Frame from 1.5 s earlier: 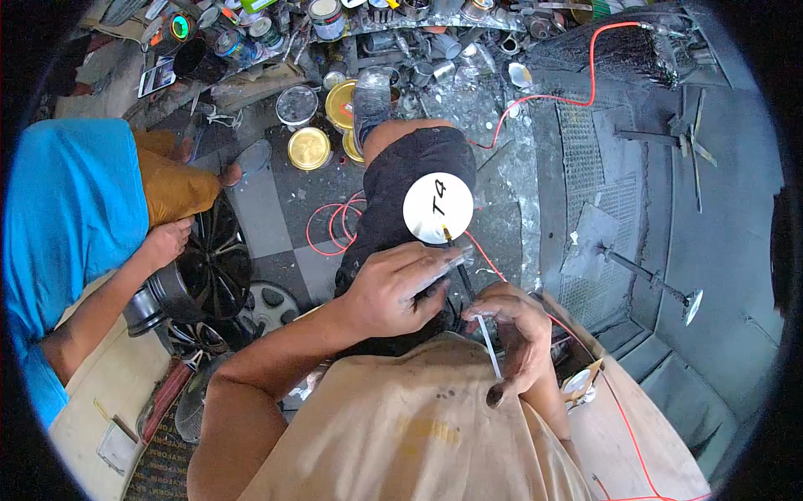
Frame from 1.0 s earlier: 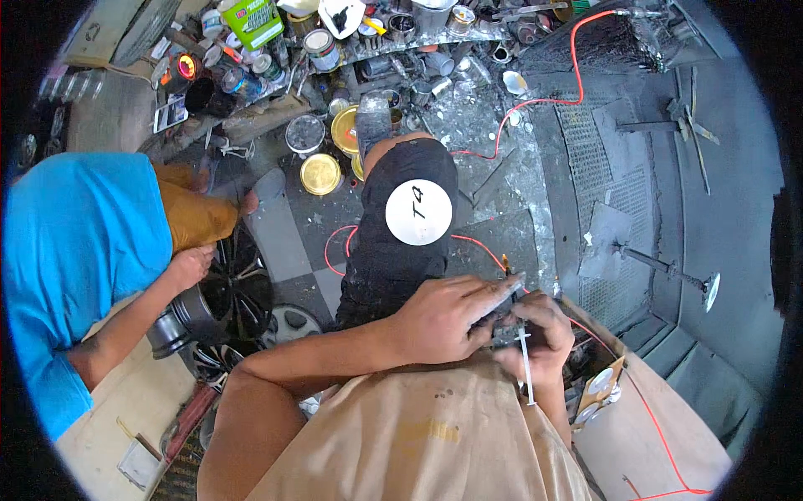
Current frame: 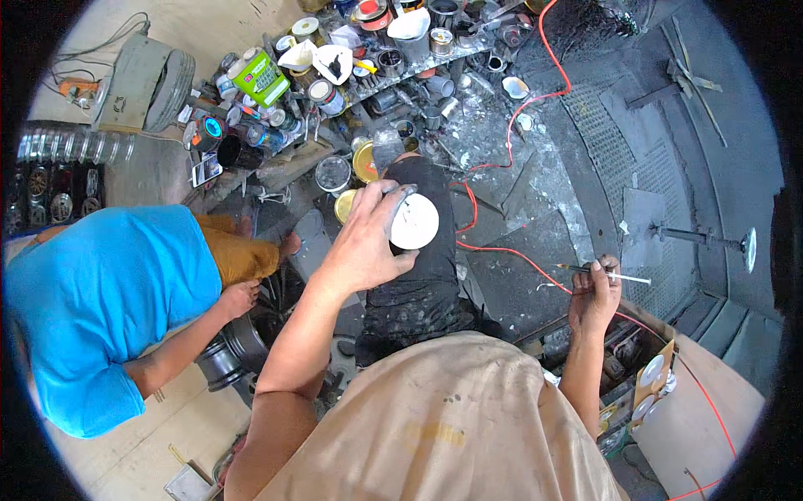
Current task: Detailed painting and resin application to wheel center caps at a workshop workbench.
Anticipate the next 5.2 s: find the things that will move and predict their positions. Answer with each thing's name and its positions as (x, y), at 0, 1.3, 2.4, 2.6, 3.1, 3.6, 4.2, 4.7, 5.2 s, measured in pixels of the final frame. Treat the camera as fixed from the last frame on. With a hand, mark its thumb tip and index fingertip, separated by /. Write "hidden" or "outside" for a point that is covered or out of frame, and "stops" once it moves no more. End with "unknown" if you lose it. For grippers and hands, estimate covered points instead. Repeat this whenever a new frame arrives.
white GT4 center cap: (412, 222) (469, 264) (482, 274) (496, 299) (406, 228) (529, 148) (599, 375) (620, 383) (657, 345)
thin paint syringe: (602, 273) (638, 305) (616, 325) (610, 320) (560, 277) (545, 375) (500, 411) (415, 422) (519, 405)
left hand: (410, 254)/(409, 186) (484, 281)/(445, 222) (486, 292)/(465, 238) (496, 320)/(487, 263) (413, 251)/(395, 198) (513, 171)/(535, 118) (580, 368)/(619, 370) (614, 373)/(628, 386) (653, 340)/(663, 350)
right hand: (599, 261)/(602, 263) (640, 292)/(631, 297) (616, 302)/(610, 298) (602, 300)/(601, 297) (554, 264)/(547, 266) (547, 354)/(545, 354) (508, 404)/(506, 401) (433, 414)/(431, 412) (527, 399)/(527, 395)

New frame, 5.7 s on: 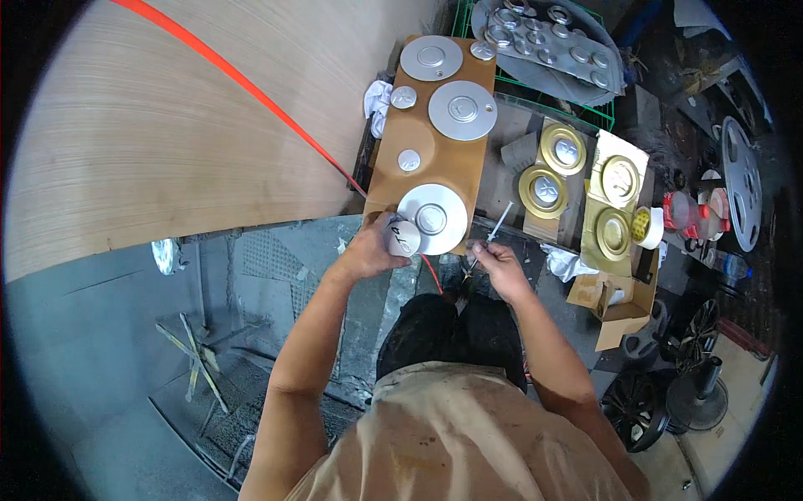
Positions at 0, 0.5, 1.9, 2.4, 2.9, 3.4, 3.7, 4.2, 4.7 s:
white GT4 center cap: (401, 238) (410, 217) (449, 229) (449, 230) (452, 230) (451, 224) stops
thin paint syringe: (489, 238) (498, 225) (554, 288) (511, 317) (474, 327) (476, 321) (456, 326) (436, 308) (422, 307)
left hand: (405, 261)/(394, 215) (407, 241)/(405, 192) (428, 245)/(458, 213) (420, 287)/(421, 272) (428, 263)/(440, 222) (435, 251)/(449, 204) (425, 314)/(451, 290) (417, 295)/(440, 273) (414, 290)/(433, 267)
right hand: (475, 244)/(466, 249) (483, 227)/(471, 233) (545, 285)/(535, 285) (492, 303)/(491, 301) (456, 308)/(463, 310) (461, 303)/(466, 301) (444, 305)/(450, 300) (399, 357)/(438, 303) (397, 358)/(425, 304)

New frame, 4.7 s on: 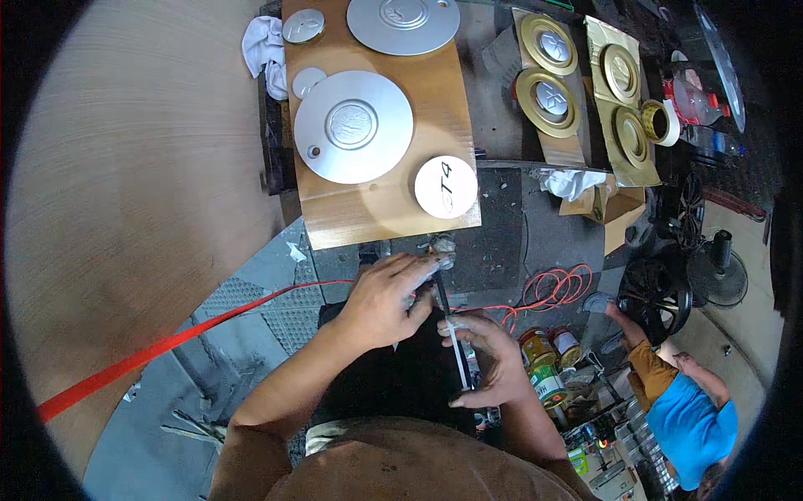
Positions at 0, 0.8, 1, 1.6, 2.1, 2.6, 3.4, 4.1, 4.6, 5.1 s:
thin paint syringe: (449, 319) (456, 318) (457, 309) (465, 291) (465, 285) stops
left hand: (424, 296)/(439, 256) (436, 280)/(463, 253) (438, 271)/(462, 246) (440, 259)/(461, 235) (442, 253)/(460, 231) stops
right hand: (449, 401)/(453, 316) (452, 401)/(455, 321) (448, 391)/(455, 313) (469, 380)/(464, 292) (473, 376)/(466, 285) unknown

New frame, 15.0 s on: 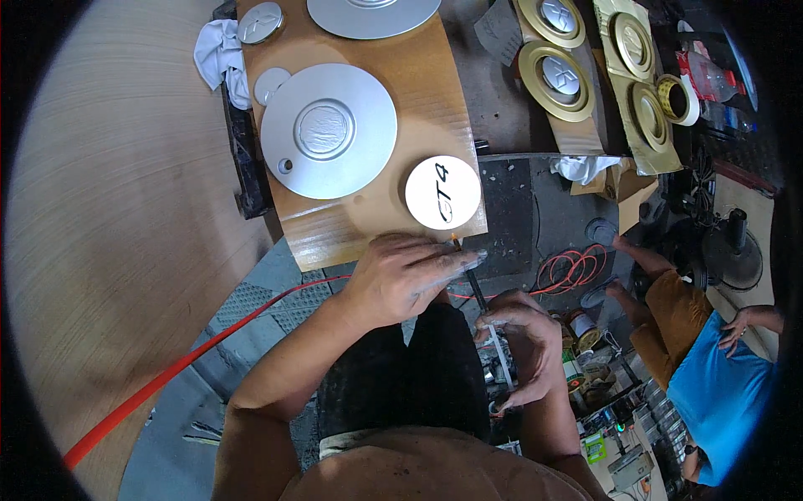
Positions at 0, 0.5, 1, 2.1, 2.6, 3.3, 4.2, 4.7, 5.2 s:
left hand: (451, 276)/(473, 252) (451, 275)/(475, 252) (453, 277)/(476, 254) (453, 262)/(472, 235) stops
right hand: (495, 410)/(484, 316) (497, 408)/(485, 317) (496, 412)/(487, 320) (499, 400)/(487, 301) (500, 398)/(485, 300) unknown

